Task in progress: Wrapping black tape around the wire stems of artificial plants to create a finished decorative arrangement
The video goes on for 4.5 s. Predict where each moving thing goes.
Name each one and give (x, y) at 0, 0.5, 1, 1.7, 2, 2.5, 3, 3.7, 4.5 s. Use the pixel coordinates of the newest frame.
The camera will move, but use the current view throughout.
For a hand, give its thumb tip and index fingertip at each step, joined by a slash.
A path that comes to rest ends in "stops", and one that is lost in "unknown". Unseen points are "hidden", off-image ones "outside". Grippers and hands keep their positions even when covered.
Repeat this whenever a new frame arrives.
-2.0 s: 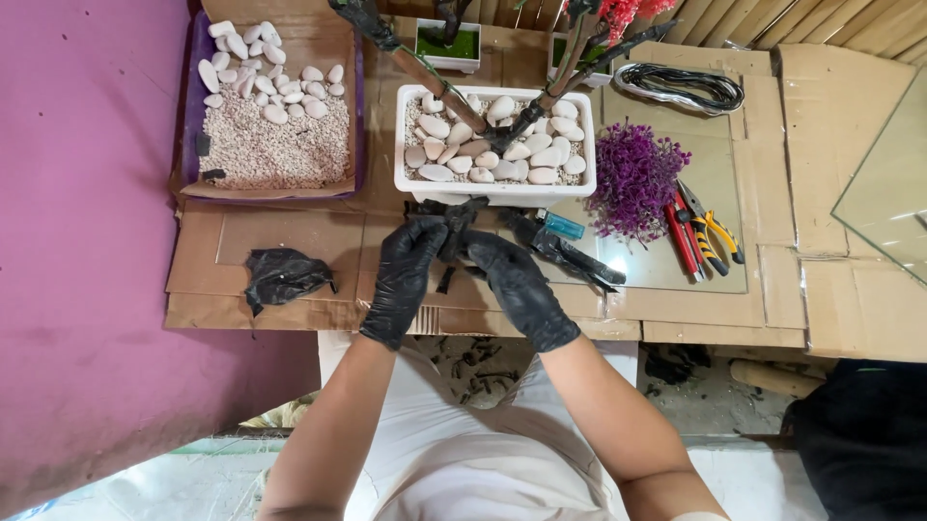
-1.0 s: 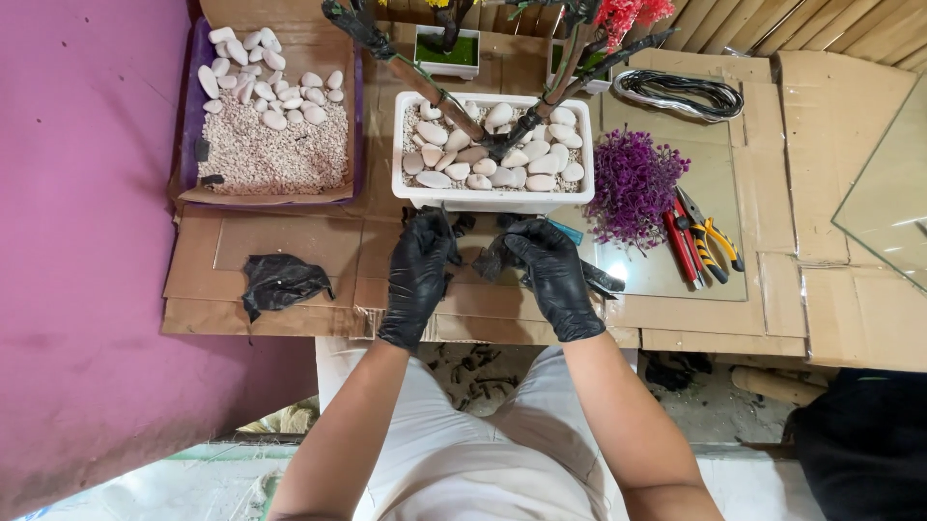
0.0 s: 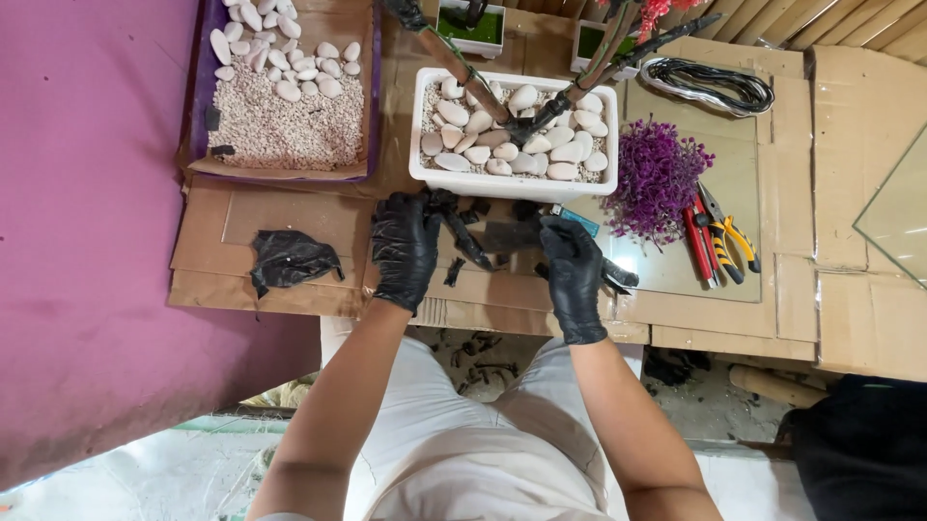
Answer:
crumpled black tape piece: (466, 240) (451, 234) (462, 212) (479, 231) (479, 231) (479, 231) (479, 231) (498, 234) (487, 231)
left hand: (440, 210)/(422, 197) (422, 198)/(415, 192) (447, 201)/(448, 190) (437, 221)/(433, 185) (429, 229)/(422, 196) (464, 274)/(457, 262) (457, 234)/(452, 225) (474, 226)/(481, 198) (467, 247)/(469, 226)
right hand: (545, 225)/(553, 217) (468, 248)/(479, 224) (470, 224)/(483, 196) (517, 217)/(519, 207) (502, 222)/(503, 201) (558, 258)/(559, 239) (551, 276)/(555, 269) (532, 216)/(532, 202) (502, 227)/(501, 219)

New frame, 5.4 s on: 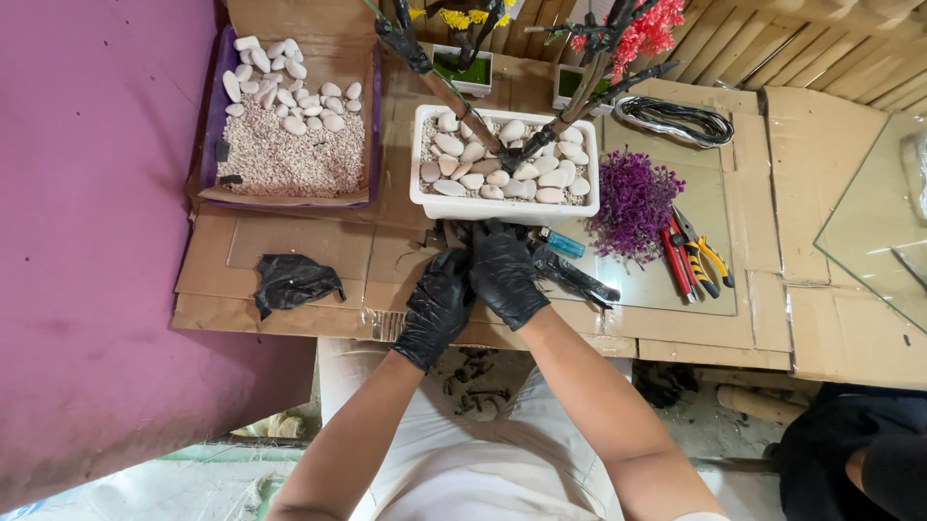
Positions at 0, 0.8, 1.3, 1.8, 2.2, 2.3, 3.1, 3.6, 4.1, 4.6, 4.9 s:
long black tape strip: hidden (520, 261) (515, 255) (526, 256) (542, 226) (543, 218) (513, 241) (515, 239) (527, 234) (573, 198) (574, 188)
left hand: (493, 270)/(466, 245) (521, 249)/(519, 242) (512, 250)/(512, 236) (509, 241)/(511, 227) (467, 219)/(467, 207) (453, 213)/(452, 202) (369, 216)/(362, 198) (490, 253)/(496, 235) (503, 246)/(514, 214) (559, 236)/(558, 195) (544, 199)/(552, 177)
right hand: (479, 263)/(473, 226) (543, 274)/(530, 251) (522, 256)/(524, 244) (547, 250)/(552, 239) (626, 222)/(624, 210) (639, 220)/(638, 207) (653, 250)/(662, 244) (537, 254)/(539, 232) (549, 251)/(548, 237) (586, 192)/(585, 177) (592, 207)/(593, 177)

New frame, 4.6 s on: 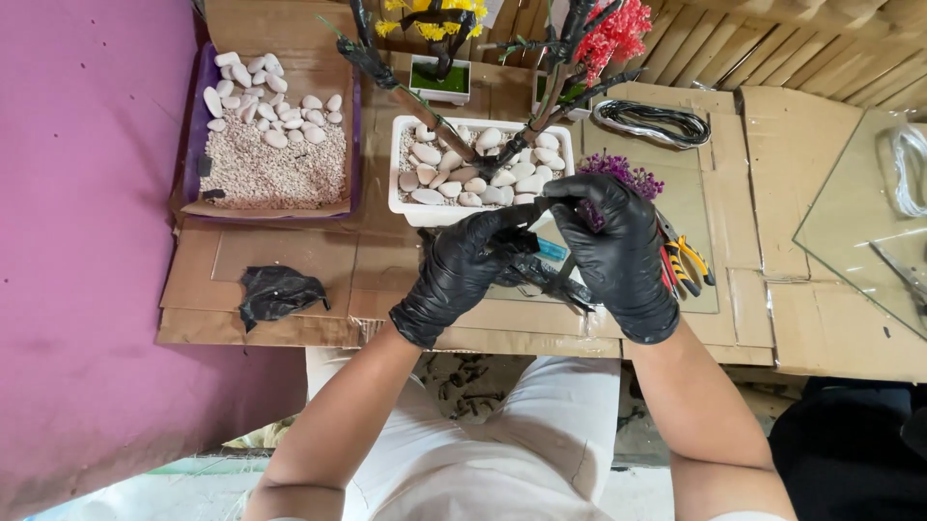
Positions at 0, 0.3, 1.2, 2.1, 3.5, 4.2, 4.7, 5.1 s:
long black tape strip: (539, 207) (537, 197) (531, 217) (534, 253) (509, 239) (448, 250) (479, 241) (482, 208)
left hand: (529, 244)/(526, 204) (509, 209)/(516, 187) (511, 228)/(515, 204) (522, 252)/(528, 244) (481, 204)/(483, 203) (429, 192)/(421, 176) (473, 181)/(465, 172) (470, 178)/(464, 171)
right hand: (551, 201)/(547, 187) (556, 216)/(555, 186) (538, 218)/(539, 208) (539, 259)/(538, 252) (542, 220)/(537, 216) (478, 244)/(462, 199) (474, 231)/(481, 204) (482, 221)/(489, 209)

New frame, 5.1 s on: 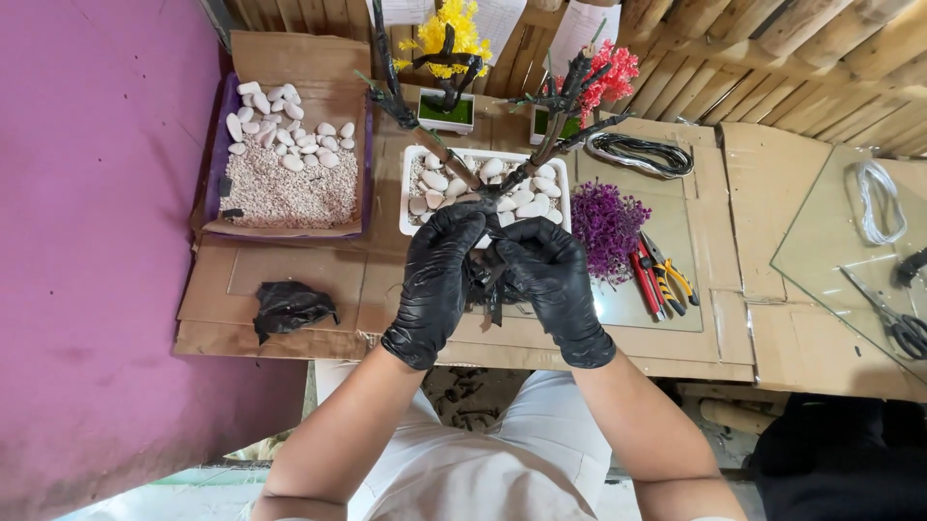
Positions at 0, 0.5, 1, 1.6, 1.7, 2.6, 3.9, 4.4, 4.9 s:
long black tape strip: (492, 232) (506, 235) (519, 217) (532, 171) (532, 173) (530, 183) (536, 180) (531, 173) (532, 167)
left hand: (483, 205)/(476, 198) (511, 216)/(510, 196) (517, 202)/(514, 192) (516, 151)/(523, 142) (517, 152)/(523, 141) (521, 164)/(522, 140) (531, 156)/(527, 149) stops
right hand: (493, 243)/(499, 233) (504, 246)/(504, 232) (526, 233)/(525, 222) (540, 181)/(544, 178) (542, 178)/(546, 176) (532, 186)/(537, 182) (549, 187)/(553, 180) (550, 160)/(556, 156) (536, 146)/(538, 145)

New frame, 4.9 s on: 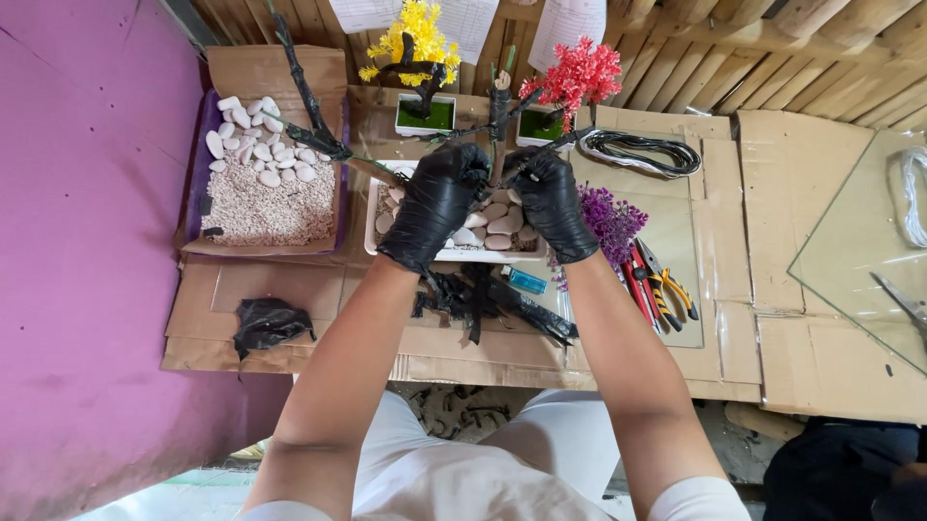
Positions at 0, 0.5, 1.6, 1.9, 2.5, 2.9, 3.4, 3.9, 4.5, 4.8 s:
left hand: (489, 173)/(488, 167) (492, 171)/(490, 165) (485, 164)/(493, 158) (483, 177)/(497, 160) (491, 179)/(498, 160) (490, 173)/(495, 161) (492, 162)/(496, 150) (485, 174)/(480, 157) (491, 172)/(484, 140) (486, 179)/(480, 149)
right hand: (500, 161)/(502, 160) (518, 169)/(520, 166) (483, 159)/(488, 141) (510, 167)/(517, 154) (515, 180)/(519, 176) (498, 142)/(502, 132) (523, 124)/(532, 92) (481, 195)/(502, 183) (483, 197)/(495, 189) (483, 197)/(494, 189)

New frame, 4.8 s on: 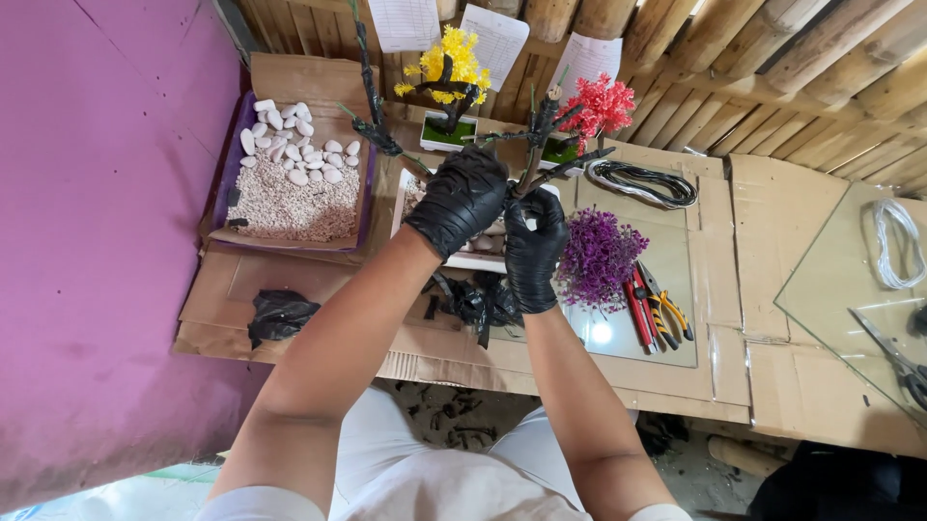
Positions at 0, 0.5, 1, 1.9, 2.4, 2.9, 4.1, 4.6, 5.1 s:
long black tape strip: (513, 194) (511, 195) (506, 190) (509, 206) (517, 207) (522, 219) (539, 194) (535, 182) (520, 187)
left hand: (505, 192)/(501, 164) (507, 195)/(492, 184) (496, 180)/(480, 170) (532, 232)/(531, 234) (544, 263)/(538, 253) (510, 246)/(508, 227) (522, 192)/(516, 180) stops
right hand: (509, 203)/(521, 196) (506, 203)/(520, 196) (508, 199)/(520, 195) (514, 209)/(524, 195) (515, 215)/(521, 215) (523, 227)/(525, 220) (556, 196)/(562, 194) (553, 161)/(559, 160) (518, 166)/(527, 155)

